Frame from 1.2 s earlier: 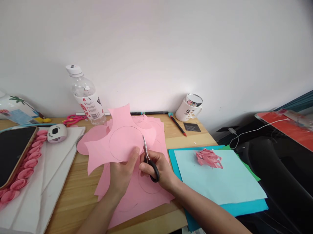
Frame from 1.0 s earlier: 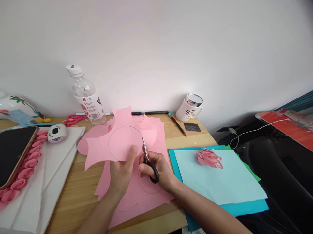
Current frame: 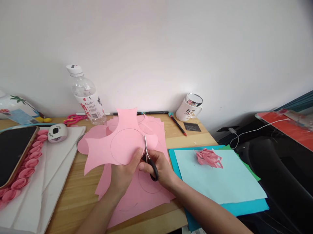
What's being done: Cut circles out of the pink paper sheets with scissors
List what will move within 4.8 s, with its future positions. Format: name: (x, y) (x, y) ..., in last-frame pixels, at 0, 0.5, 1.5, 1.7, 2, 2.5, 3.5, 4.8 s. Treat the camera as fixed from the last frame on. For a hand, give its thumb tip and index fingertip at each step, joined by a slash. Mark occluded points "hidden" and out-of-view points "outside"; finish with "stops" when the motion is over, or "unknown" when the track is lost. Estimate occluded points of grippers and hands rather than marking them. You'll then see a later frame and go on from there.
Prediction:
left hand: (140, 148)/(138, 147) (139, 148)/(137, 147) (141, 148)/(137, 144) (142, 148)/(136, 142) (140, 148)/(137, 144) (139, 147)/(139, 152) stops
right hand: (137, 169)/(145, 165) (137, 167)/(141, 165) (137, 167)/(149, 166) (137, 167)/(147, 166) (137, 166)/(145, 165) (138, 166)/(142, 160) (136, 167)/(141, 165) (138, 163)/(142, 145)

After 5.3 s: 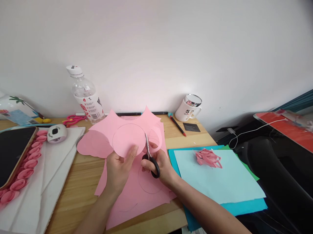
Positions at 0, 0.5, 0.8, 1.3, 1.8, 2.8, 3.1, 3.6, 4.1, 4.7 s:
left hand: (137, 147)/(135, 153) (136, 146)/(133, 147) (141, 149)/(137, 146) (142, 150)/(135, 143) (142, 149)/(136, 147) (136, 146)/(134, 149) (138, 145)/(135, 144) (142, 150)/(135, 143) (140, 148)/(136, 146) (140, 146)/(137, 147)
right hand: (138, 162)/(142, 144) (136, 166)/(140, 145) (136, 167)/(142, 141) (137, 164)/(142, 141) (138, 165)/(141, 146) (137, 164)/(142, 145) (135, 168)/(141, 145) (138, 168)/(143, 147) (138, 166)/(144, 150) (137, 165)/(142, 149)

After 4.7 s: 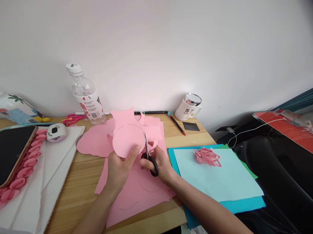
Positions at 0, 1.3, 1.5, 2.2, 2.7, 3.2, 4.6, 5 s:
left hand: (140, 145)/(137, 146) (142, 149)/(137, 147) (141, 149)/(136, 146) (139, 148)/(136, 157) (137, 146)/(137, 159) (138, 147)/(135, 159) (140, 148)/(137, 159) (139, 149)/(134, 162)
right hand: (137, 163)/(142, 147) (136, 167)/(146, 142) (135, 167)/(145, 142) (136, 165)/(143, 144) (136, 166)/(143, 145) (134, 167)/(142, 142) stops

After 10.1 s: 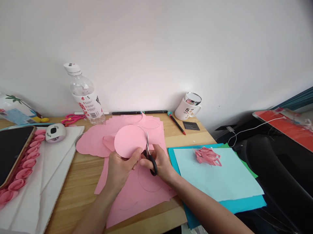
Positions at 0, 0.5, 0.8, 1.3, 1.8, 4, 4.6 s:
right hand: (137, 164)/(146, 150) (138, 162)/(143, 152) (137, 162)/(145, 160) (135, 165)/(151, 167) (136, 164)/(150, 163) unknown

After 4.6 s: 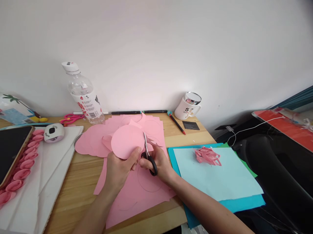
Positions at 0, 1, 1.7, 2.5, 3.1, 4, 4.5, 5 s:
black-handled scissors: (148, 155) (148, 153) (150, 153) (148, 144) (151, 148) (159, 159) (163, 162) (168, 166)
pink paper circle: (128, 142) (129, 139) (131, 139) (106, 135) (101, 142) stops
pink paper offcut: hidden hidden (109, 143) (132, 136) (135, 143) (145, 160) (173, 184) (152, 188)
left hand: (139, 149)/(132, 167) (140, 151)/(131, 167) (140, 149)/(131, 166) (102, 137)/(110, 140) (127, 142)/(114, 130) (145, 143)/(147, 144) (188, 185)/(190, 159) (160, 175)/(168, 188)
right hand: (136, 163)/(142, 139) (137, 162)/(141, 149) (138, 160)/(144, 139) (137, 144)/(144, 136) unknown

